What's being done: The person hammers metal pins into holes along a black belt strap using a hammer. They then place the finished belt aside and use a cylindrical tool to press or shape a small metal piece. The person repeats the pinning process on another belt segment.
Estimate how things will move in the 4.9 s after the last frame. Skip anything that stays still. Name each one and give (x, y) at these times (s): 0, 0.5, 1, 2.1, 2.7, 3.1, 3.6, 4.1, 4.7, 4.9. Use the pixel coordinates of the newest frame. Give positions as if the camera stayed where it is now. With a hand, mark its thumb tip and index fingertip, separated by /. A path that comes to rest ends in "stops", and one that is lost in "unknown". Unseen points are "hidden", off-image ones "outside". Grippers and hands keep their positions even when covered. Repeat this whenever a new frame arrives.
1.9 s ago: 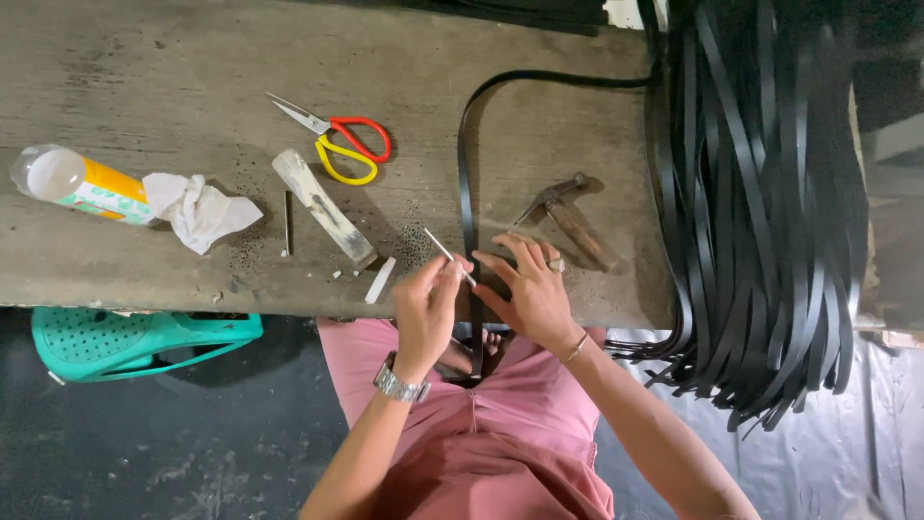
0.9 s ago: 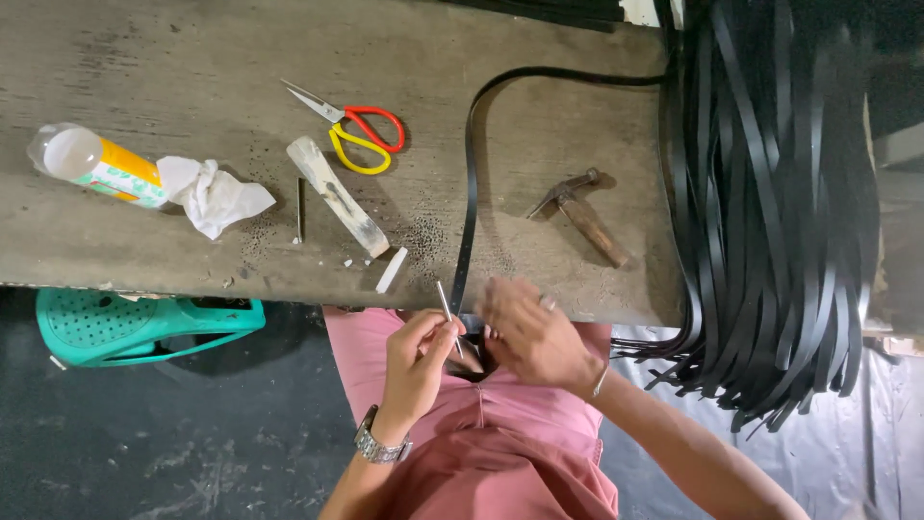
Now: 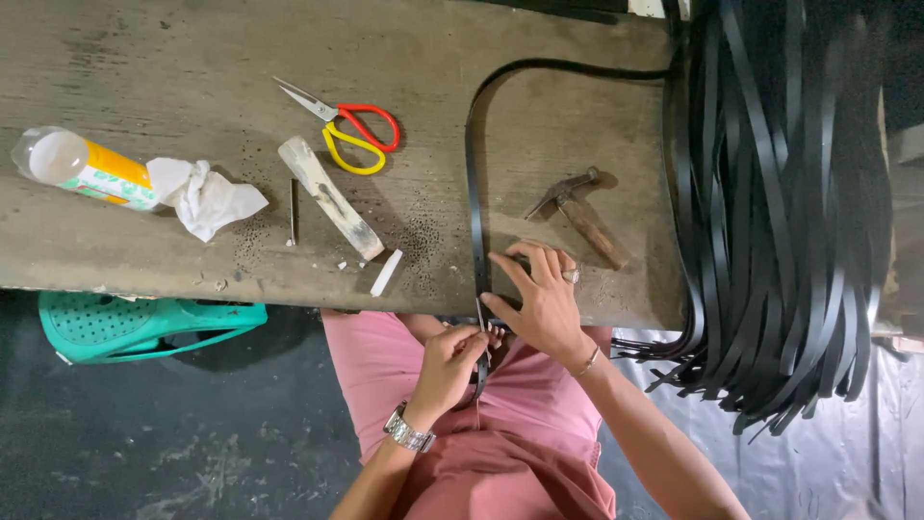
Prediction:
black belt strap: (488, 79) (490, 86) (490, 82) (524, 101) (615, 97) outside outside outside outside outside
thin silver metal punch: (484, 331) (487, 333) (475, 334) hidden (430, 251) stops
left hand: (487, 340)/(492, 349) (491, 337)/(494, 348) (478, 337)/(485, 345) (526, 236)/(520, 226) (503, 141)/(500, 140) outside (467, 15)/(462, 9) outside (407, 5)/outside (424, 37)/outside
right hand: (484, 294)/(494, 259) (485, 290)/(489, 282) (501, 279)/(504, 277) (565, 243)/(555, 245) (820, 175)/(822, 164) (558, 1)/outside (495, 15)/outside outside outside outside

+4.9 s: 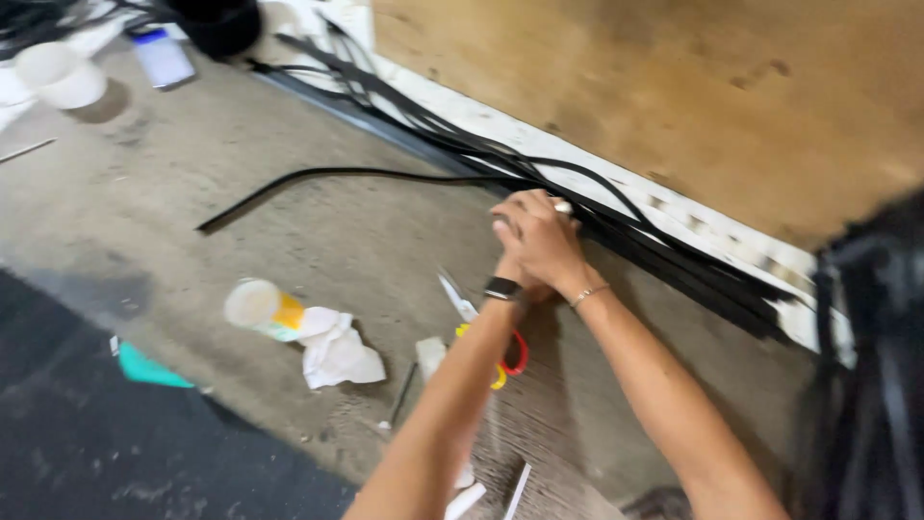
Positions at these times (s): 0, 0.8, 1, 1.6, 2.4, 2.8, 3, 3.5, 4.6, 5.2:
black belt strap: (465, 179) (480, 171) (499, 170) (499, 175) (503, 177) (507, 169) (506, 169) (505, 172) (508, 195) (508, 195)
left hand: (571, 267)/(567, 233) (583, 265)/(574, 233) (577, 268)/(573, 233) (578, 261)/(576, 226) (574, 261)/(577, 232) (576, 261)/(589, 219) (576, 261)/(588, 221) (574, 260)/(586, 223) outside outside
right hand: (498, 223)/(494, 212) (374, 147)/(366, 127) (424, 183)/(424, 165) (700, 283)/(694, 276) (643, 260)/(645, 258) (637, 264)/(636, 257) (635, 275)/(632, 257) (651, 259)/(665, 247) outside outside

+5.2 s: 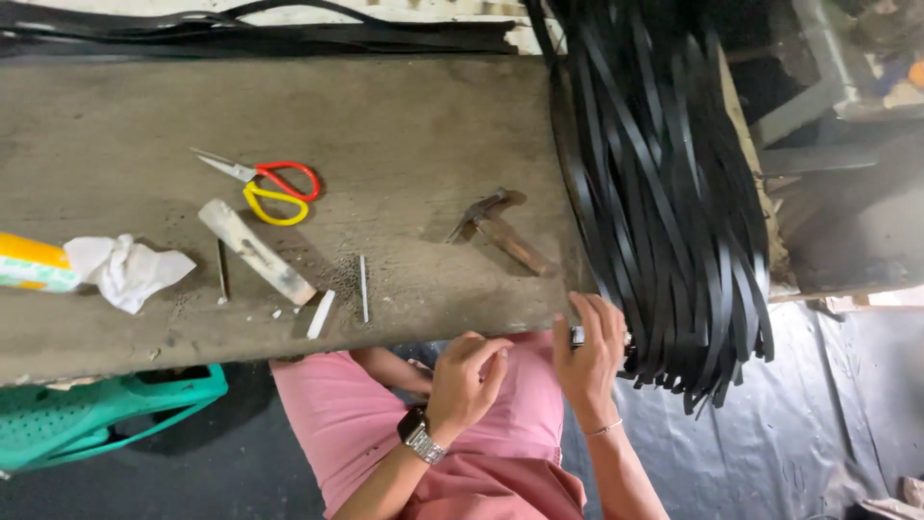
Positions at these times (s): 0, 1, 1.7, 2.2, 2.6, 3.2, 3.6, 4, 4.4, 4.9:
black belt strap: (564, 152) (567, 166) (546, 117) (477, 91) (353, 93) (367, 115) (360, 87) (347, 90) stops
left hand: (504, 349)/(513, 346) (347, 348)/(361, 339) (461, 343)/(474, 326) (464, 357)/(467, 372) (427, 350)/(433, 342) (457, 368)/(463, 381) (437, 356)/(450, 354) (432, 345)/(417, 384) (410, 352)/(420, 362) (363, 300)/(360, 296)
right hand: (560, 317)/(571, 295) (611, 316)/(619, 299) (536, 313)/(542, 337) (465, 140)/(451, 128) (404, 193)/(394, 176) (429, 292)/(425, 268) (427, 272)/(421, 259) (419, 306)/(412, 264) (418, 314)/(409, 271) (422, 302)/(418, 272)

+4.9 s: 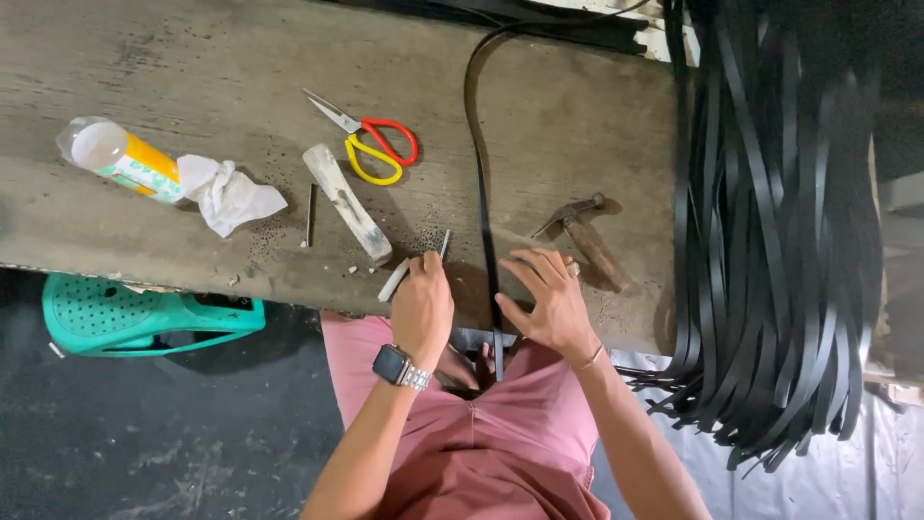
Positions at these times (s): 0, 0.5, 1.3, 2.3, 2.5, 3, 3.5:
thin silver metal punch: (440, 257) (459, 285) (476, 311) (463, 314) (465, 319) (470, 326) (450, 301)
left hand: (437, 278)/(435, 275) (457, 290)/(466, 277) (467, 308)/(475, 298) (454, 313)/(458, 305) (461, 320)/(465, 316) (464, 327)/(468, 321) (449, 302)/(457, 290)
right hand: (497, 295)/(500, 264) (496, 301)/(492, 276) (474, 310)/(470, 302) (466, 314)/(465, 319) (470, 320)/(468, 326) (466, 332)/(465, 334) (592, 369)/(597, 355)

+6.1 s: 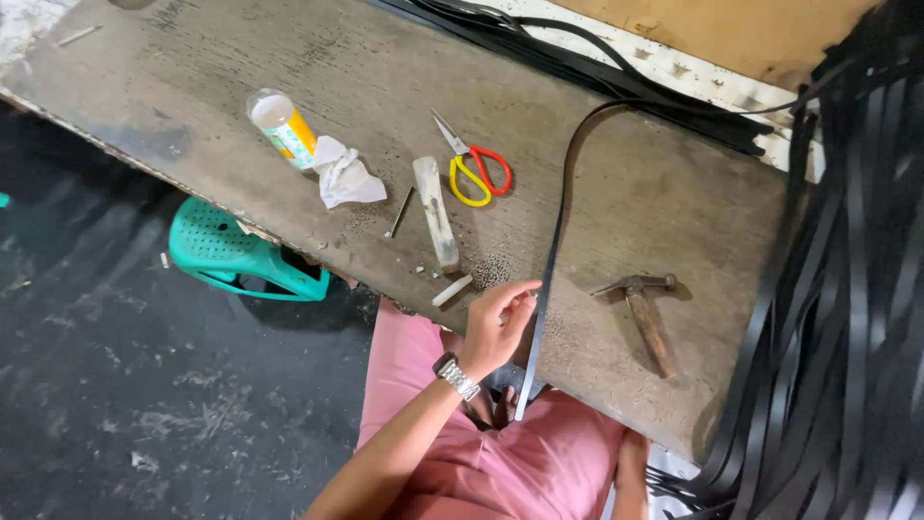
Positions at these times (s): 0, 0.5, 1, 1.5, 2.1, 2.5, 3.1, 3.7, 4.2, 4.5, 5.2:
thin silver metal punch: (533, 296) (515, 334) (449, 253) (439, 234) (432, 219) (432, 217) (439, 241) (439, 241) (433, 221) stops
left hand: (528, 300)/(540, 289) (501, 315)/(514, 308) (422, 244)/(419, 221) (421, 239)/(420, 224) (419, 237)/(419, 220) (424, 237)/(422, 224) (421, 234)/(418, 220) (422, 234)/(418, 220) (422, 236)/(418, 221) (422, 236)/(419, 220) (414, 236)/(421, 222)
right hand: (616, 484)/(619, 478) (517, 357)/(522, 336) (449, 266)/(451, 253) (443, 251)/(452, 245) (442, 240)/(443, 236) (438, 236)/(438, 225) (436, 241)/(433, 236) (435, 245)/(436, 244) (437, 234)/(442, 234) stops

